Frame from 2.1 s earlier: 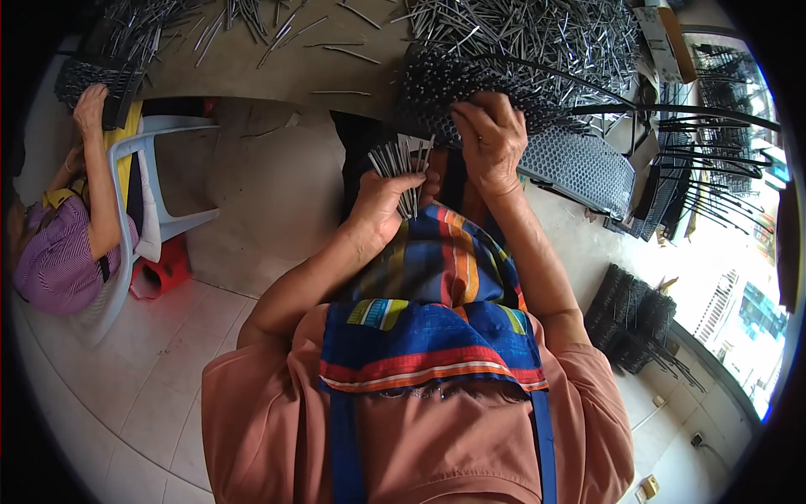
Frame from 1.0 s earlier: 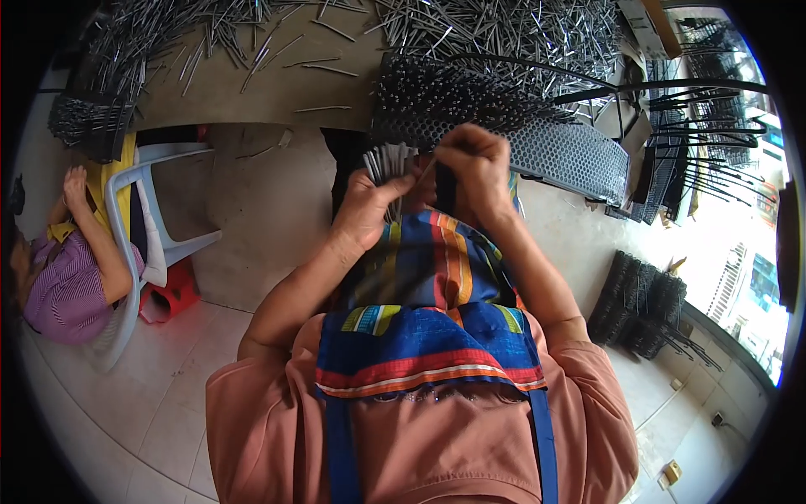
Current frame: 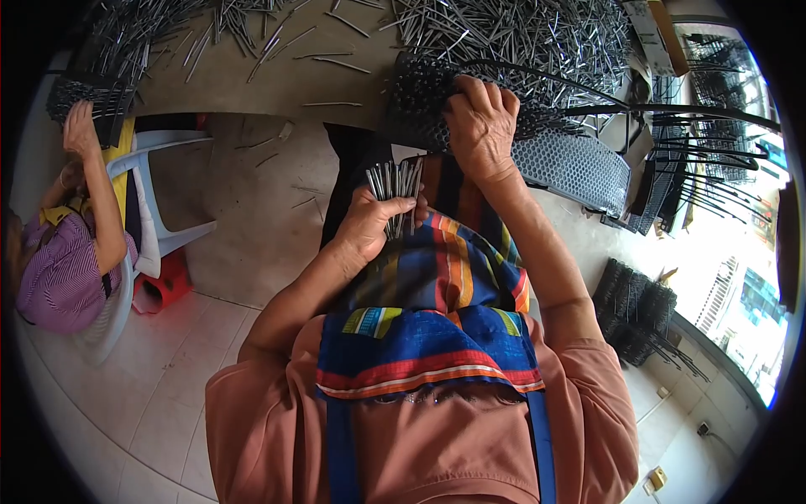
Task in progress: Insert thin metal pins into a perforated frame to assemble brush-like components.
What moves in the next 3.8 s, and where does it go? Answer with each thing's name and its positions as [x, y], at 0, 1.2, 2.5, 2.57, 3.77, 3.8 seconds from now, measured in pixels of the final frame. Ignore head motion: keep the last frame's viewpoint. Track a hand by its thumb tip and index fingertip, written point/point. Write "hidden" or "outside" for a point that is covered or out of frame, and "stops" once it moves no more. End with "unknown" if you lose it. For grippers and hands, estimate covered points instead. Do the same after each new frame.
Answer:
bundle of thin metal pins: [397, 189] [397, 181] [402, 186] [402, 186] [417, 181] [416, 181]
left hand: [415, 202]/[421, 191] [416, 196]/[419, 176] [418, 200]/[422, 193] [421, 196]/[425, 190] [438, 189]/[441, 177] [439, 189]/[442, 178]
right hand: [454, 115]/[453, 103] [439, 124]/[445, 120] [477, 126]/[477, 122] [478, 124]/[478, 119] [443, 165]/[441, 163] [444, 165]/[442, 163]

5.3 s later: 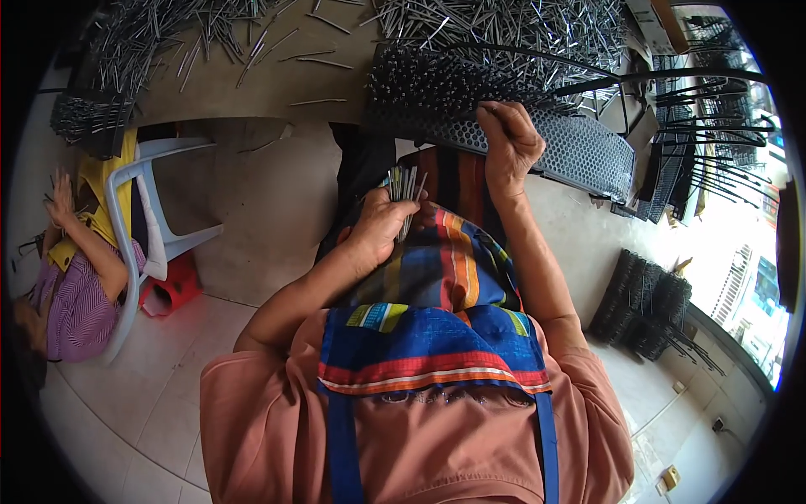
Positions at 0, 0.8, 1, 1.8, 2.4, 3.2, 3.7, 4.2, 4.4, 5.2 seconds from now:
bundle of thin metal pins: [404, 190] [414, 171] [413, 169] [407, 174] [421, 178] [428, 170] [433, 172] [448, 175] stops
left hand: [417, 201]/[426, 190] [430, 178]/[435, 170] [429, 177]/[433, 168] [437, 174]/[442, 165] [433, 187]/[442, 176] [434, 182]/[443, 170] [446, 179]/[456, 171] [452, 188]/[464, 174] [458, 191]/[468, 176] [457, 182]/[465, 169]
right hand: [482, 113]/[482, 109] [465, 119]/[468, 114] [466, 116]/[469, 113] [473, 142]/[472, 144] [496, 126]/[500, 120] [478, 126]/[483, 120] [518, 136]/[520, 137] [520, 124]/[524, 121] [515, 122]/[518, 120] [494, 125]/[497, 115]

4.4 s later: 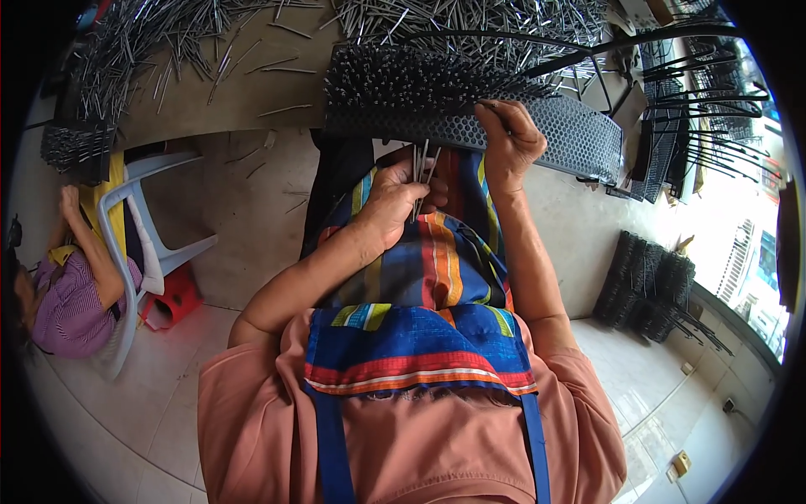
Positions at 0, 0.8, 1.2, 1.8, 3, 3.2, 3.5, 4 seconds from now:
bundle of thin metal pins: [421, 174] [418, 169] [414, 168] [429, 168] [433, 167] [439, 174] [440, 168] [446, 182]
left hand: [428, 186]/[439, 170] [427, 178]/[434, 164] [434, 177]/[444, 165] [437, 174]/[445, 163] [438, 176]/[452, 165] [446, 174]/[458, 171] [450, 176]/[463, 178] [455, 188]/[464, 192]
right hand: [482, 109]/[484, 107] [461, 115]/[463, 104] [465, 137]/[465, 142] [500, 116]/[499, 110] [483, 114]/[481, 103] [456, 150]/[455, 145] [450, 148]/[448, 147] [453, 153]/[452, 156]

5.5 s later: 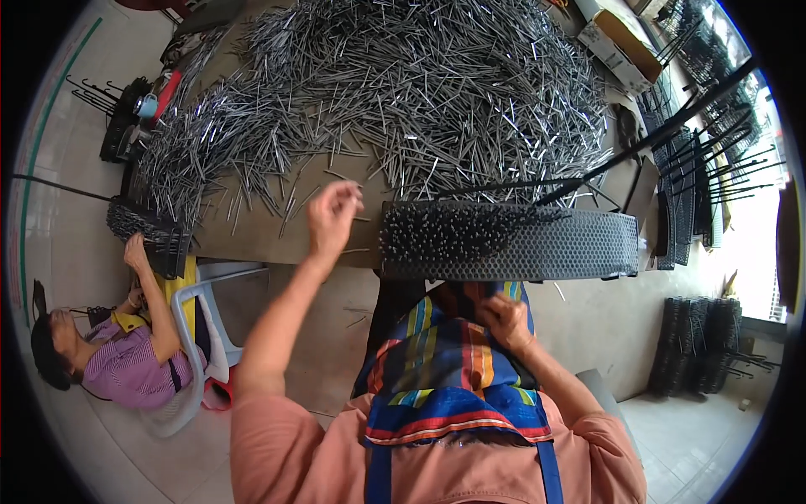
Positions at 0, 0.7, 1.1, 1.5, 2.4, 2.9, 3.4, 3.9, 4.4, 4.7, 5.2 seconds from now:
bundle of thin metal pins: hidden hidden hidden hidden [403, 54] [408, 95] [394, 122] [407, 114] [342, 138] [330, 144] [344, 175]
left hand: [354, 198]/[357, 188] [365, 59]/[389, 47] [363, 63]/[379, 57] [374, 84]/[382, 70] [427, 62]/[423, 52] [439, 103]/[428, 88] [399, 148]/[404, 139] [340, 100]/[355, 101] [366, 147]/[366, 115] [347, 145]/[347, 133] [354, 178]/[349, 170]
right hand: [483, 310]/[484, 306] [491, 321]/[489, 315] [488, 332]/[488, 320] [482, 317]/[485, 307] [478, 102]/[459, 111] [434, 97]/[429, 101] [399, 140]/[388, 100] [417, 141]/[423, 131] [341, 180]/[343, 163] [333, 180]/[340, 156] [386, 165]/[389, 152]

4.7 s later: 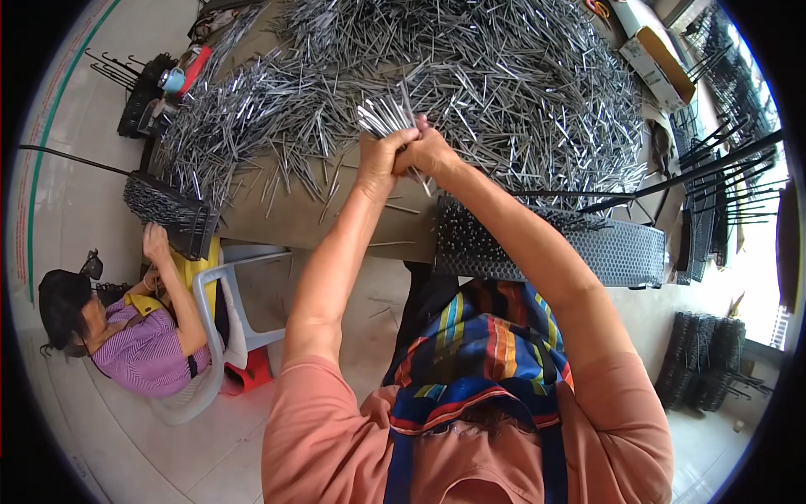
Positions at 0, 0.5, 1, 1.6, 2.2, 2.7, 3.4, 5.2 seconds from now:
bundle of thin metal pins: [392, 127] [395, 160] [436, 227] [488, 327] [484, 322] [454, 312] [437, 306] [441, 302]
left hand: [413, 131]/[412, 118] [405, 164]/[399, 156] [456, 236]/[458, 212] [500, 345]/[506, 327] [495, 334]/[500, 318] [468, 324]/[468, 312] [452, 317]/[451, 302] [457, 316]/[457, 299]
right hand: [392, 165]/[397, 140] [450, 156]/[451, 142] [471, 192]/[464, 169] [518, 302]/[503, 306] [503, 309]/[504, 315] [510, 268]/[510, 267] [468, 258]/[467, 253] [471, 253]/[473, 247]

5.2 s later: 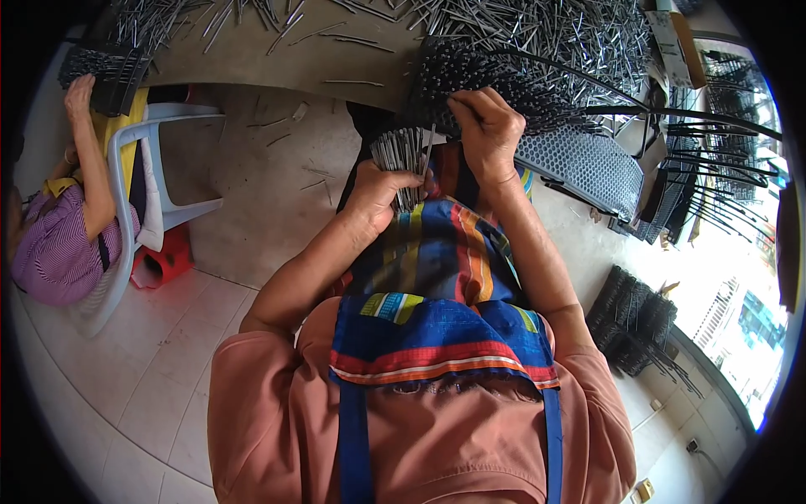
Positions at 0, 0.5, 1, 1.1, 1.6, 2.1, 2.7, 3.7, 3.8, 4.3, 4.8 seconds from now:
bundle of thin metal pins: [403, 160] [404, 160] [410, 160] [413, 161] [413, 161] [417, 169] [418, 164] [426, 179] [425, 178] [429, 168] [426, 167]
left hand: [421, 180]/[422, 160] [431, 175]/[431, 161] [429, 177]/[431, 171] [431, 179]/[433, 171] [434, 178]/[437, 164] [436, 188]/[441, 166] [437, 182]/[444, 162] [442, 199]/[447, 184] [444, 196]/[448, 183] [445, 188]/[449, 170] [445, 186]/[450, 168]
right hand: [455, 103]/[460, 95] [457, 134]/[459, 135] [483, 104]/[489, 101] [479, 107]/[486, 103] [466, 110]/[472, 106] [461, 118]/[467, 113] [469, 124]/[471, 116] [500, 117]/[504, 112] [492, 119]/[496, 113] [487, 118]/[490, 109] [477, 120]/[481, 112]

